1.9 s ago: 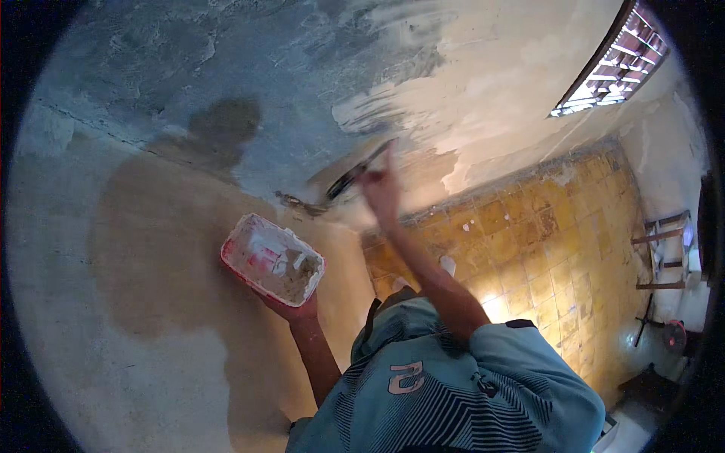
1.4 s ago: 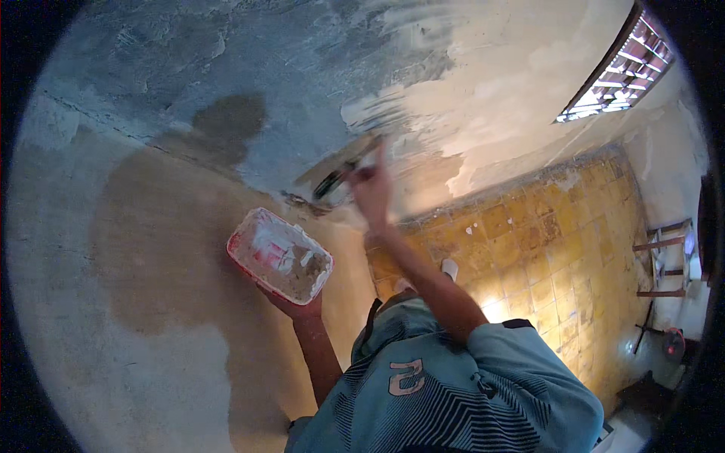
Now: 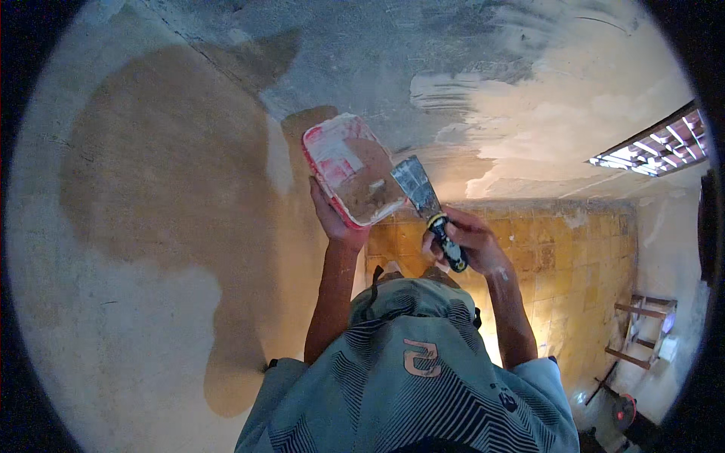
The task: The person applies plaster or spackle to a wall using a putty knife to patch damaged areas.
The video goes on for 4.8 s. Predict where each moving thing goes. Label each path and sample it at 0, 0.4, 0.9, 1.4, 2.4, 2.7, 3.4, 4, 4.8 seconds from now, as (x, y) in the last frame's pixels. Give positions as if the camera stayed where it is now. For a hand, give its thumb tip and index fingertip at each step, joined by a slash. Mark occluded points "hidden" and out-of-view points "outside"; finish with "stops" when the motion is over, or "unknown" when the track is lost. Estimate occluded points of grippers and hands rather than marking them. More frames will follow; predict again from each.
red plastic tub of plaster: (353, 171) (412, 193) (451, 202) (443, 175) (404, 171) (406, 175) (404, 172) (396, 177) (333, 208)
putty knife with black and yellow handle: (432, 214) (469, 194) (510, 200) (535, 165) hidden hidden hidden (510, 170) (452, 139)
left hand: (310, 180)/(340, 157) (359, 181)/(399, 171) (410, 187)/(448, 184) (401, 164)/(430, 154) (371, 171)/(394, 163) (373, 171)/(396, 161) (373, 174)/(393, 165) (346, 181)/(364, 157) (294, 217)/(313, 190)
right hand: (446, 224)/(426, 221) (479, 192)/(477, 211) (516, 199)/(514, 218) (548, 184)/(536, 165) (461, 223)/(460, 207) (452, 218)/(467, 205) (461, 216)/(460, 207) (534, 163)/(504, 167) (440, 142)/(475, 131)

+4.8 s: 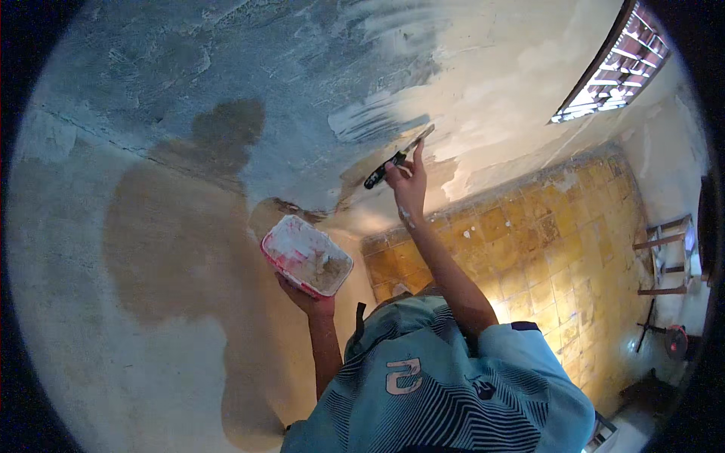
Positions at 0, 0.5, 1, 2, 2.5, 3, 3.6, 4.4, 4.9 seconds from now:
red plastic tub of plaster: (307, 257) (302, 263) (295, 260) (281, 257) (281, 257) (284, 257) (275, 266) (278, 263) (278, 261)
putty knife with black and yellow handle: (399, 157) (416, 145) (411, 133) (410, 122) (385, 127) (367, 140) (341, 177) (427, 118) (386, 140)
left hand: (274, 274)/(284, 246) (270, 278)/(280, 250) (268, 270)/(277, 242) (252, 278)/(265, 243) (253, 274)/(269, 242) (253, 275)/(267, 240) (251, 285)/(264, 252) (249, 279)/(263, 247) (249, 274)/(268, 241)
right hand: (387, 165)/(420, 141) (405, 149)/(439, 136) (394, 141)/(433, 125) (395, 126)/(425, 107) (368, 136)/(402, 110) (356, 149)/(393, 118) (338, 185)/(371, 154) (414, 123)/(452, 106) (370, 149)/(414, 122)

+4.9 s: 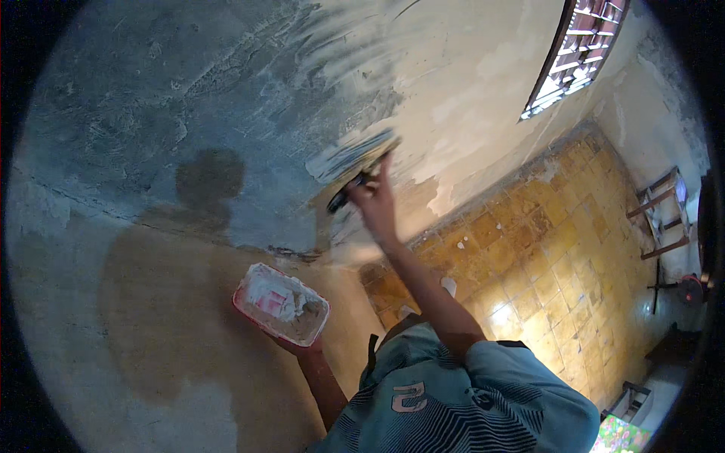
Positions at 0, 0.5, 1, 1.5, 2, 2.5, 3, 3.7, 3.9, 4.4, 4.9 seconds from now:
red plastic tub of plaster: (281, 306) (282, 299) (320, 276) (304, 273) (291, 272) (290, 268) (295, 265) (304, 262) (311, 254) stops
putty knife with black and yellow handle: (364, 174) (365, 216) (417, 31) (434, 30) (381, 64) (343, 108) (372, 116) (439, 70) (431, 52) (430, 37) (416, 34)
left hand: (255, 322)/(268, 288) (258, 320)/(267, 282) (301, 303)/(307, 263) (280, 293)/(287, 258) (266, 294)/(275, 255) (265, 286)/(276, 252) (272, 286)/(280, 249) (280, 281)/(290, 245) (286, 278)/(295, 236) (284, 275)/(294, 238) (289, 281)/(298, 240)
right hand: (349, 186)/(387, 152) (360, 225)/(379, 180) (404, 39)/(441, 2) (413, 35)/(455, 8) (362, 75)/(405, 35) (320, 127)/(376, 64) (368, 154)/(379, 80) (443, 108)/(445, 55) (439, 91)/(438, 39) (439, 73)/(434, 19) (429, 73)/(424, 18)

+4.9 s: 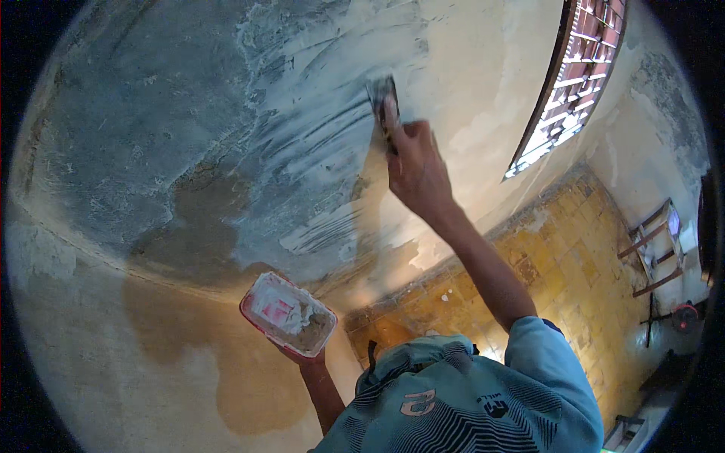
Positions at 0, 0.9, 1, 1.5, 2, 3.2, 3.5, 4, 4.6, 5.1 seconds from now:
red plastic tub of plaster: (288, 315) (287, 315) (288, 315) (285, 318) (285, 322) (276, 326) (280, 324) (282, 319) (295, 316) (296, 314)
putty knife with black and yellow handle: (386, 116) (369, 118) (369, 134) (366, 146) (368, 174) (341, 159) (362, 220) (413, 151) (434, 188) (422, 194)
left hand: (266, 336)/(276, 299) (262, 335)/(274, 297) (262, 336)/(275, 298) (258, 335)/(272, 300) (261, 339)/(272, 304) (252, 345)/(263, 310) (254, 343)/(267, 308) (256, 337)/(268, 299) (270, 333)/(285, 299) (268, 324)/(285, 294)
right hand: (399, 154)/(393, 99) (382, 166)/(373, 106) (382, 175)/(373, 122) (377, 177)/(364, 130) (380, 208)/(367, 165) (358, 203)/(340, 147) (379, 248)/(359, 211) (415, 184)/(416, 137) (438, 216)/(436, 177) (427, 218)/(423, 179)

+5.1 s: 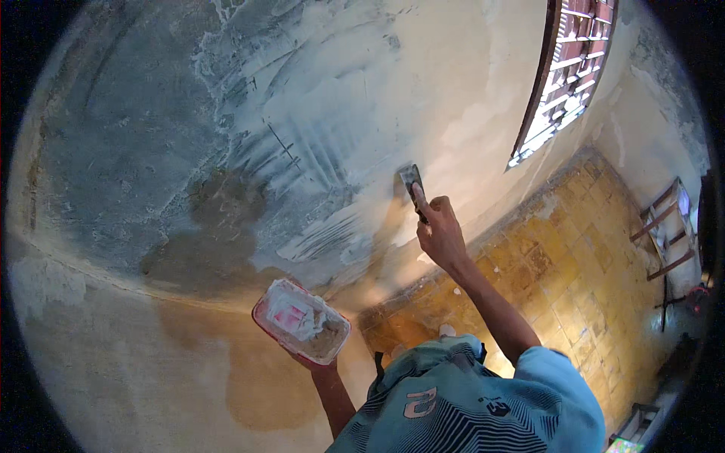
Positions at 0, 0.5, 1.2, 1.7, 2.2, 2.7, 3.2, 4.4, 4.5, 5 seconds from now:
red plastic tub of plaster: (300, 322) (300, 322) (299, 317) (298, 317) (304, 313) (302, 315) (306, 311) (298, 315) (300, 313) (308, 303)
putty knife with black and yellow handle: (416, 194) (416, 182) (395, 47) (411, 46) (410, 45) (384, 39) (367, 40) (374, 151) (390, 208) (380, 200)
left hand: (273, 333)/(288, 303) (275, 337)/(291, 306) (272, 339)/(284, 298) (270, 337)/(285, 300) (277, 332)/(292, 295) (277, 335)/(289, 295) (283, 328)/(293, 295) (273, 332)/(287, 297) (272, 332)/(285, 296) (271, 318)/(287, 284)
right hand: (423, 218)/(414, 179) (425, 213)/(416, 171) (415, 98)/(402, 30) (425, 101)/(409, 33) (425, 97)/(408, 32) (403, 102)/(387, 31) (394, 100)/(370, 36) (390, 189)/(372, 142) (403, 232)/(388, 195) (393, 236)/(379, 194)

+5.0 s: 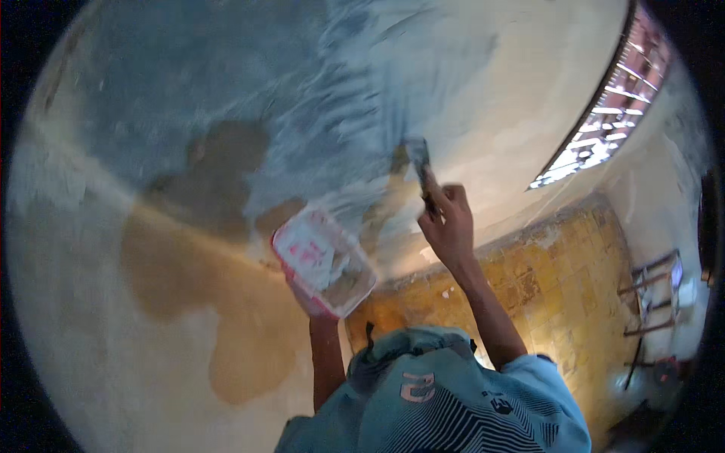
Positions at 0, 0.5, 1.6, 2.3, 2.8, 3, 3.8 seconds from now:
red plastic tub of plaster: (324, 263) (328, 245) (344, 247) (350, 252) (342, 253) (343, 251) (357, 257)
putty knife with black and yellow handle: (424, 178) (430, 267) (393, 278) (403, 278) (411, 279) (410, 272) (406, 279)
left hand: (281, 270)/(307, 239) (270, 264)/(294, 226) (280, 263)/(310, 226) (295, 260)/(327, 228) (298, 274)/(317, 228) (293, 273)/(320, 227) (306, 273)/(329, 241)
right hand: (426, 216)/(426, 171) (461, 285)/(440, 257) (415, 286)/(394, 269) (427, 288)/(412, 277) (440, 296)/(420, 276) (437, 293)/(415, 267) (436, 291)/(413, 265)

